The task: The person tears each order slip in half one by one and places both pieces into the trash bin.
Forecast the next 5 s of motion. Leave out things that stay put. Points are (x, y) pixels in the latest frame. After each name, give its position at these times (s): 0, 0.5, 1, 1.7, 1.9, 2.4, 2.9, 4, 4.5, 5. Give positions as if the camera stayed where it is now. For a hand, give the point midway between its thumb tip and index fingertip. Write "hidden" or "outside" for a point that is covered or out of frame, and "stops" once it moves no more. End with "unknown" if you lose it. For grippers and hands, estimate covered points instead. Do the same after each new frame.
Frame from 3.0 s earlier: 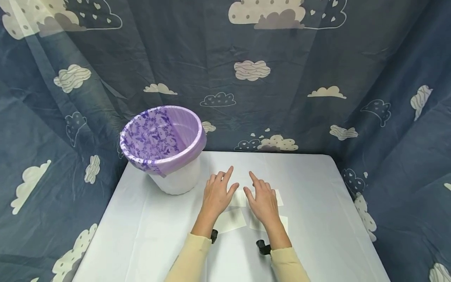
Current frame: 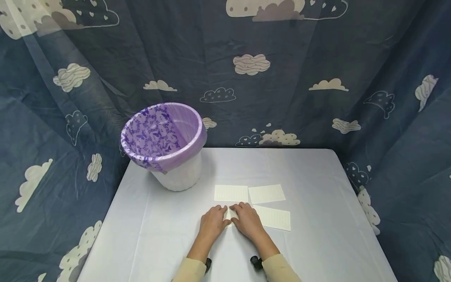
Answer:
white paper order slip: (229, 215) (229, 217) (229, 217) (228, 217) (229, 217) (232, 216) (238, 212) (244, 207) stops
left hand: (235, 214) (235, 215) (235, 215) (235, 215) (234, 216) (237, 212) (243, 204) (250, 200) stops
right hand: (237, 212) (237, 209) (237, 211) (238, 213) (238, 212) (240, 211) (246, 205) (251, 201) (252, 199) (253, 197)

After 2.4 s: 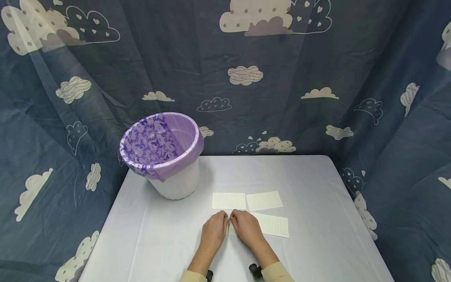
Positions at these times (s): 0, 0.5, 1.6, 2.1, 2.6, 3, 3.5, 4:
white paper order slip: (229, 222) (235, 217) (240, 211) (240, 211) (241, 210) (238, 209) (237, 207) (229, 195)
left hand: (234, 218) (240, 210) (246, 205) (245, 204) (245, 204) (242, 203) (241, 203) (237, 202)
right hand: (237, 217) (243, 211) (247, 206) (248, 204) (250, 203) (255, 201) (257, 200) (260, 199)

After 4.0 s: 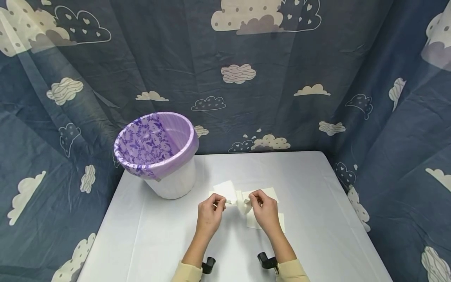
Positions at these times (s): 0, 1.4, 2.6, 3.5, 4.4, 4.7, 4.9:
white paper order slip: (225, 193) (222, 195) (193, 158) (160, 155) (160, 159) stops
left hand: (233, 199) (227, 199) (199, 167) (172, 155) (178, 156) (190, 159) (197, 162)
right hand: (256, 196) (261, 193) (239, 165) (198, 142) (192, 147) (199, 150) (206, 155)

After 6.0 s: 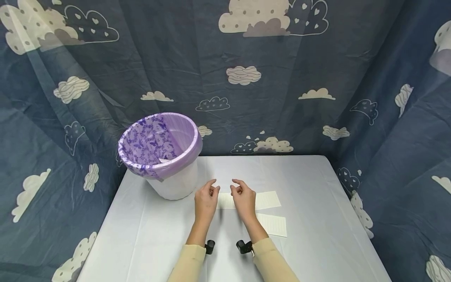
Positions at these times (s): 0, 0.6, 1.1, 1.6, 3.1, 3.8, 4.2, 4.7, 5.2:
left hand: (224, 183) (229, 192) (231, 195) (231, 195) (232, 196) (234, 189) (238, 189) (240, 193) (239, 194)
right hand: (238, 182) (238, 190) (237, 192) (237, 193) (236, 197) (237, 191) (240, 190) (243, 194) (242, 195)

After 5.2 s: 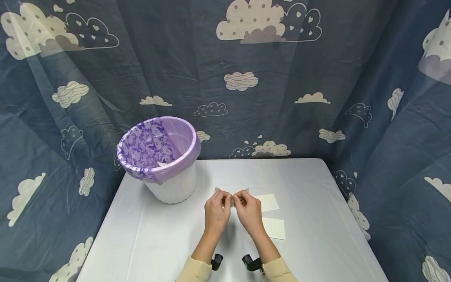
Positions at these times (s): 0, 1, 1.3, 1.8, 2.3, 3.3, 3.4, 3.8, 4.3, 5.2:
white paper order slip: (233, 200) (232, 201) (232, 201) (232, 201) (231, 201) (230, 198) (230, 198) (221, 190) (219, 188) (213, 187)
left hand: (237, 196) (237, 195) (236, 195) (235, 195) (234, 194) (229, 192) (228, 192) (226, 193) (224, 193) (221, 190)
right hand: (240, 196) (241, 196) (241, 196) (241, 196) (240, 196) (247, 194) (247, 194) (247, 194) (251, 194) (255, 190)

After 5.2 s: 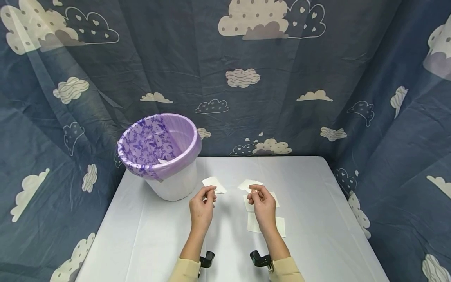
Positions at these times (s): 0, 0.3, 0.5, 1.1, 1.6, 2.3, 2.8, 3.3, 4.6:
white paper order slip: (214, 185) (211, 179) (207, 173) (179, 150) (163, 152) (182, 145) hidden hidden hidden
left hand: (222, 188) (220, 183) (216, 178) (191, 157) (177, 155) (173, 153) (175, 153) (193, 158) (252, 204)
right hand: (256, 188) (252, 183) (246, 175) (216, 154) (195, 151) (187, 149) (189, 149) (205, 152) (278, 206)

